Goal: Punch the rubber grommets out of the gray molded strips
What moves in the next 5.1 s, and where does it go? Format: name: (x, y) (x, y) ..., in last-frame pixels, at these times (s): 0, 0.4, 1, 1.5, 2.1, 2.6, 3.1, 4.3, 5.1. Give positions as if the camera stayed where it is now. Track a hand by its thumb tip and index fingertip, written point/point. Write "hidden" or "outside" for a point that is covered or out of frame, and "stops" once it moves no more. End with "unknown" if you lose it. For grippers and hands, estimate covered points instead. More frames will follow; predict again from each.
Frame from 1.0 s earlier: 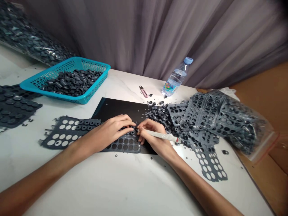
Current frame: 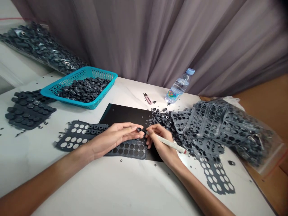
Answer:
white pen-shaped tool: (167, 142) (166, 143) (147, 158) (147, 154) (147, 154) (153, 142) (178, 149) (165, 146) (164, 148)
black rubber grommet: (140, 130) (141, 130) (141, 131) (140, 128) (127, 118) stops
left hand: (138, 126)/(142, 127) (139, 128)/(145, 129) (139, 127)/(147, 128) (136, 123)/(143, 124) (125, 117)/(132, 114) (136, 140)/(140, 137) stops
right hand: (149, 129)/(148, 132) (148, 130)/(147, 133) (152, 137)/(142, 129) (145, 97)/(148, 96) (147, 146)/(145, 133) (162, 144)/(153, 134) (156, 130)/(149, 134) (144, 139)/(145, 142) (143, 139)/(144, 143)

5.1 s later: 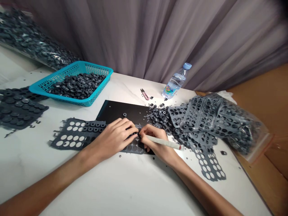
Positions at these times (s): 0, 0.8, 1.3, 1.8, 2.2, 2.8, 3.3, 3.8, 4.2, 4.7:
white pen-shaped tool: (162, 142) (169, 139) (165, 140) (165, 144) (163, 139) (158, 139) (157, 139) (159, 140) (164, 142) (166, 150)
black rubber grommet: (138, 134) (135, 126) (136, 126) hidden hidden hidden hidden hidden hidden hidden
black rubber grommet: hidden hidden hidden hidden hidden (134, 133) (134, 133) (118, 105) (131, 121) (131, 122)
left hand: (135, 135)/(137, 134) (133, 121)/(138, 123) (133, 123)/(137, 126) (80, 60)/(84, 61) (130, 122)/(132, 123) (133, 133)/(133, 131) (134, 134)/(133, 133) (118, 103)/(120, 106) (128, 118)/(131, 119) (130, 119)/(135, 119)
right hand: (141, 134)/(142, 138) (148, 126)/(149, 129) (147, 129)/(147, 132) (146, 129)/(147, 134) (142, 133)/(141, 136) (139, 134)/(138, 136) (139, 133)/(138, 136) (139, 134)/(139, 136) (143, 133)/(143, 136) (143, 133)/(142, 137)

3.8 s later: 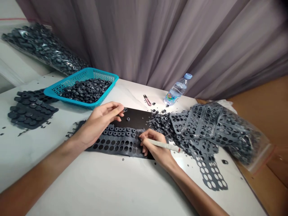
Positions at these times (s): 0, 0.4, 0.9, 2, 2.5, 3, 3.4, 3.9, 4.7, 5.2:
white pen-shaped tool: (162, 145) (166, 147) (168, 155) (167, 150) (167, 140) (166, 139) (167, 140) (167, 142) (170, 144) (168, 144)
gray molded grommet strip: (108, 140) (110, 139) (110, 139) (115, 143) (118, 143) (119, 142) (120, 142) stops
black rubber grommet: (125, 110) (135, 126) (135, 127) hidden hidden hidden hidden hidden hidden hidden
black rubber grommet: hidden hidden hidden hidden (143, 137) (143, 137) (145, 136) (132, 110) hidden hidden
left hand: (125, 109)/(125, 111) (133, 122)/(135, 124) (134, 124)/(139, 124) (94, 76)/(99, 73) (141, 131)/(144, 133) (143, 134)/(144, 134) (144, 135)/(146, 134) (134, 111)/(133, 112) (140, 127)/(141, 127) (143, 138)/(145, 138)
right hand: (142, 138)/(142, 140) (146, 138)/(146, 141) (146, 138)/(145, 142) (149, 136)/(148, 138) (150, 135)/(149, 136) (149, 136)/(149, 136) (148, 135)/(148, 137) (150, 135)/(149, 136) (152, 141)/(150, 140) (150, 141)/(149, 141)

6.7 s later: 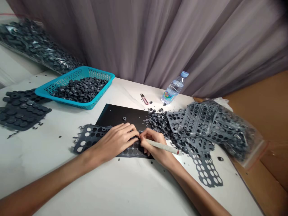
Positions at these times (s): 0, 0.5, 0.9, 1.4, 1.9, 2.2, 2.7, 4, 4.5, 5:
white pen-shaped tool: (161, 146) (165, 142) (162, 140) (161, 139) (162, 141) (168, 147) (162, 143) (161, 141) (161, 142) (161, 136)
black rubber grommet: hidden hidden (136, 132) (137, 132) (111, 92) hidden hidden hidden hidden hidden
left hand: (138, 138)/(138, 139) (96, 84)/(96, 83) (123, 109)/(124, 109) (137, 131)/(137, 133) (109, 91)/(110, 92) (92, 83)/(92, 80) (135, 137)/(135, 138) (110, 98)/(109, 96) (106, 96)/(104, 95) (125, 110)/(125, 110)
right hand: (142, 138)/(142, 142) (144, 136)/(143, 136) (142, 135)/(142, 134) (142, 134)/(142, 135) (142, 135)/(142, 136) (146, 135)/(146, 138) (141, 139)/(140, 139) (142, 135)/(142, 136) (142, 135)/(141, 135) (141, 133)/(142, 132)

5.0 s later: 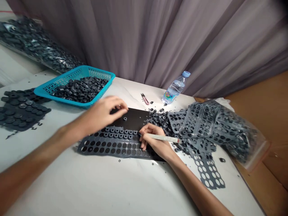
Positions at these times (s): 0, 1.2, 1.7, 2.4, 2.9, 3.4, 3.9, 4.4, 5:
white pen-shaped tool: (162, 137) (165, 140) (164, 140) (164, 140) (164, 149) (159, 142) (155, 145) (165, 141) (160, 138)
gray molded grommet strip: (118, 143) (120, 143) (120, 142) (122, 142) (122, 142) (120, 143) (121, 142) (123, 143) (124, 143)
black rubber grommet: hidden hidden (135, 135) (140, 140) hidden hidden hidden hidden hidden
black rubber grommet: hidden hidden hidden hidden hidden (131, 136) (133, 135) (112, 108) (126, 124)
left hand: (126, 110)/(125, 110) (121, 114)/(124, 111) (133, 136)/(139, 132) (139, 144)/(141, 138) (149, 119)/(153, 117) (128, 138)/(130, 137) (130, 131)/(131, 135) (109, 107)/(112, 105) (123, 119)/(128, 123)
right hand: (142, 134)/(143, 133) (143, 131)/(144, 132) (143, 131)/(144, 133) (144, 133)/(145, 134) (143, 138)/(142, 140) (138, 139)/(138, 138) (136, 139)/(137, 142) (144, 135)/(145, 137) (141, 129)/(139, 130)

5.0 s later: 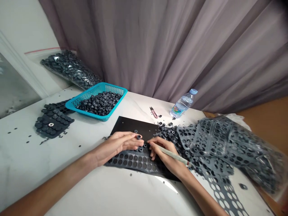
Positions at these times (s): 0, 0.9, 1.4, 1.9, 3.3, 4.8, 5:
left hand: (136, 133)/(140, 136) (139, 136)/(146, 139) (111, 87)/(111, 87) (148, 142)/(149, 144) (147, 135)/(148, 137) (110, 100)/(110, 97) (92, 92)/(93, 91)
right hand: (152, 143)/(150, 144) (151, 146)/(152, 148) (155, 145)/(154, 146) (154, 149)/(153, 148) (156, 141)/(155, 143) (155, 145)/(154, 145) (155, 145)/(154, 146)

